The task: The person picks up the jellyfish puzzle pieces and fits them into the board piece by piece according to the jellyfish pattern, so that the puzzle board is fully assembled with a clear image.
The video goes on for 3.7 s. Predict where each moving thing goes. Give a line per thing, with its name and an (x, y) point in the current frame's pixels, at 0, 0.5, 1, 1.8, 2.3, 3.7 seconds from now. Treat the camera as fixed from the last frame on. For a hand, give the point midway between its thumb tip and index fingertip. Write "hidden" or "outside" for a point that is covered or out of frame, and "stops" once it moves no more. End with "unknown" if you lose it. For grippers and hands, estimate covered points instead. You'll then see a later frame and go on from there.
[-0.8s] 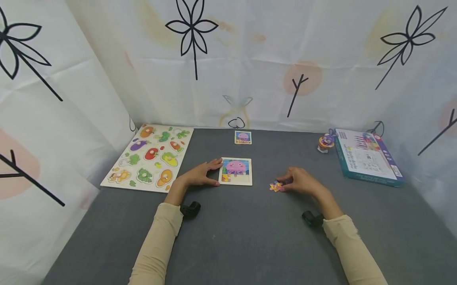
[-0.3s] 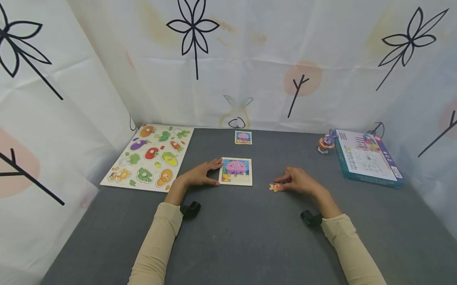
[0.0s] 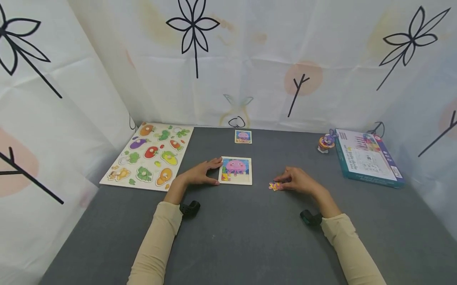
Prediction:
orange and pink jigsaw piece: (274, 186) (266, 180) (238, 176) stops
right hand: (276, 186) (268, 182) (241, 177) (232, 178) (239, 179) (298, 189)

